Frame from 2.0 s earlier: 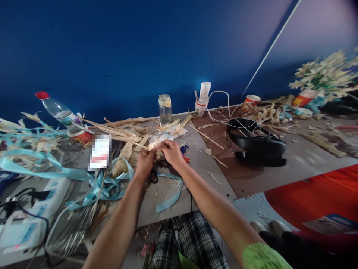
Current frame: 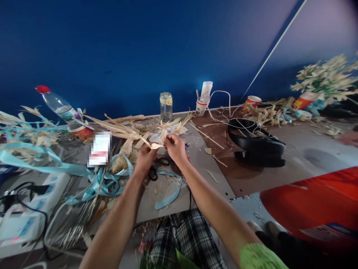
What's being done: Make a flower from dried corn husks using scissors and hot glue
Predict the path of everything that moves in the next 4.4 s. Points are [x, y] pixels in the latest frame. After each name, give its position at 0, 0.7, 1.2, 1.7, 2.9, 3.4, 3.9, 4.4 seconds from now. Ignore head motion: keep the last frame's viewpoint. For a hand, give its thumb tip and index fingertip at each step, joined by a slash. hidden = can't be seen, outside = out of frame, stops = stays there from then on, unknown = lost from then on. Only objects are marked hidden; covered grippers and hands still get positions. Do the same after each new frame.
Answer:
black-handled scissors: [155, 166] [151, 170] [151, 168] [159, 140] [151, 145] [170, 131] [171, 131] [167, 132]
small bunch of corn husk petals: [153, 145] [134, 147] [138, 146] hidden [140, 140] [148, 147] [148, 148] [144, 146]
left hand: [159, 146]/[158, 147] [139, 140]/[140, 144] [145, 139]/[145, 144] unknown
right hand: [164, 139]/[164, 142] [155, 162]/[156, 162] [161, 161]/[157, 160] [168, 141]/[166, 140] [157, 145]/[156, 142] [163, 138]/[168, 130] stops

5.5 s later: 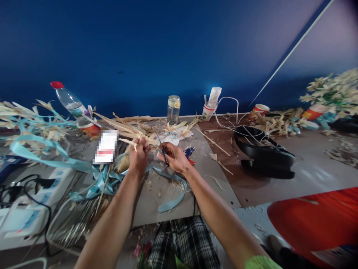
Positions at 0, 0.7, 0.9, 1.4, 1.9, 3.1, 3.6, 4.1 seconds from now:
black-handled scissors: [163, 149] [158, 151] [158, 150] [157, 151] [156, 151] [155, 153] [155, 153] hidden
right hand: [159, 155]/[159, 150] [157, 159]/[157, 153] [157, 159]/[157, 154] [156, 161]/[156, 155] [155, 161]/[156, 156] [153, 161]/[155, 160] [154, 160]/[155, 161] unknown

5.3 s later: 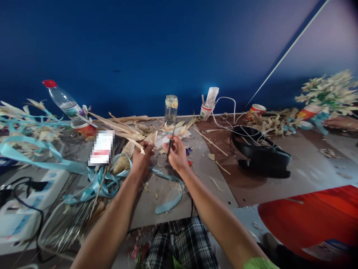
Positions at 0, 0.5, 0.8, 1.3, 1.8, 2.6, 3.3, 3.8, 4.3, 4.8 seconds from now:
black-handled scissors: [171, 141] [154, 153] [156, 150] [157, 149] [157, 149] [170, 142] [175, 138] [162, 144] [168, 141] [161, 150]
small bunch of corn husk petals: [143, 147] [140, 147] [142, 147] [144, 147] [144, 147] [149, 147] [148, 149] [143, 142] [139, 145] [130, 146]
left hand: [154, 145]/[151, 148] [151, 144]/[149, 147] [154, 144]/[151, 147] [155, 142]/[152, 149] [155, 143]/[151, 151] [159, 147]/[153, 154] [162, 149]/[157, 153] [147, 139]/[142, 144] [151, 141]/[148, 146] [139, 137]/[139, 142]
right hand: [163, 144]/[167, 138] [154, 158]/[153, 151] [157, 157]/[154, 148] [156, 155]/[152, 148] [156, 156]/[153, 149] [162, 143]/[164, 139] [167, 142]/[172, 135] [154, 153]/[159, 143] [158, 148]/[163, 140] [155, 154]/[156, 151]

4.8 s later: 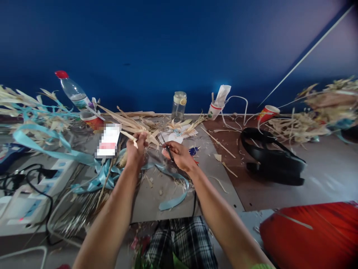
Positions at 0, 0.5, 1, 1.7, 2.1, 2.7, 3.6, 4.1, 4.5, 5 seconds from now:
black-handled scissors: [167, 147] [163, 153] [164, 153] [162, 154] [160, 155] [160, 155] [161, 155] [169, 146] [168, 143] [169, 148]
small bunch of corn husk petals: [137, 140] [133, 140] [132, 139] [132, 139] [132, 140] [132, 140] [132, 139] [135, 138] [141, 140] [149, 142]
left hand: [146, 132]/[146, 137] [142, 132]/[142, 137] [141, 130]/[140, 136] [142, 130]/[140, 137] [141, 131]/[139, 138] stops
right hand: [162, 151]/[162, 148] [159, 158]/[159, 155] [158, 158]/[161, 158] [157, 160]/[158, 158] [157, 163]/[158, 159] [156, 163]/[158, 159] [157, 162]/[158, 159] [163, 152]/[164, 147] [165, 153]/[168, 138] [168, 152]/[169, 142]

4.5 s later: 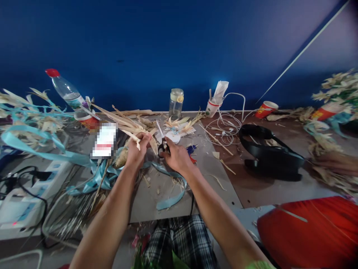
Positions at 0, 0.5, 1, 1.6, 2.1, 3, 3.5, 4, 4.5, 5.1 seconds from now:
black-handled scissors: [164, 142] [166, 147] [166, 149] [166, 152] stops
small bunch of corn husk petals: [136, 139] [145, 141] [150, 142] [151, 143] [147, 141] [152, 142] [161, 139] [160, 135] [162, 135] [168, 137]
right hand: [162, 152]/[165, 137] [165, 150]/[166, 141] [163, 147]/[157, 145] [164, 140]/[166, 147] [172, 135]/[175, 141] [163, 146]/[161, 139] [171, 139]/[171, 137] [171, 141]/[173, 141] [171, 140]/[173, 140] [169, 139]/[169, 140]

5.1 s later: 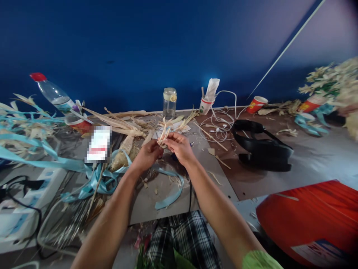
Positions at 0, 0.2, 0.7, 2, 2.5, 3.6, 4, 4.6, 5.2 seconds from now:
small bunch of corn husk petals: [162, 137] [163, 137] [160, 137] [160, 140] [158, 139] [162, 138] [159, 138] [165, 140] [169, 144]
left hand: [165, 149]/[163, 148] [163, 146]/[161, 141] [159, 143]/[160, 150] [163, 147]/[160, 149] [160, 143]/[157, 150] [163, 145]/[161, 145] unknown
right hand: [163, 139]/[163, 140] [164, 138]/[164, 139] [163, 138]/[163, 138] [166, 146]/[165, 144] [162, 138]/[165, 143] [169, 135]/[172, 141] [171, 133]/[174, 140] [172, 133]/[175, 139] [170, 134]/[172, 139]

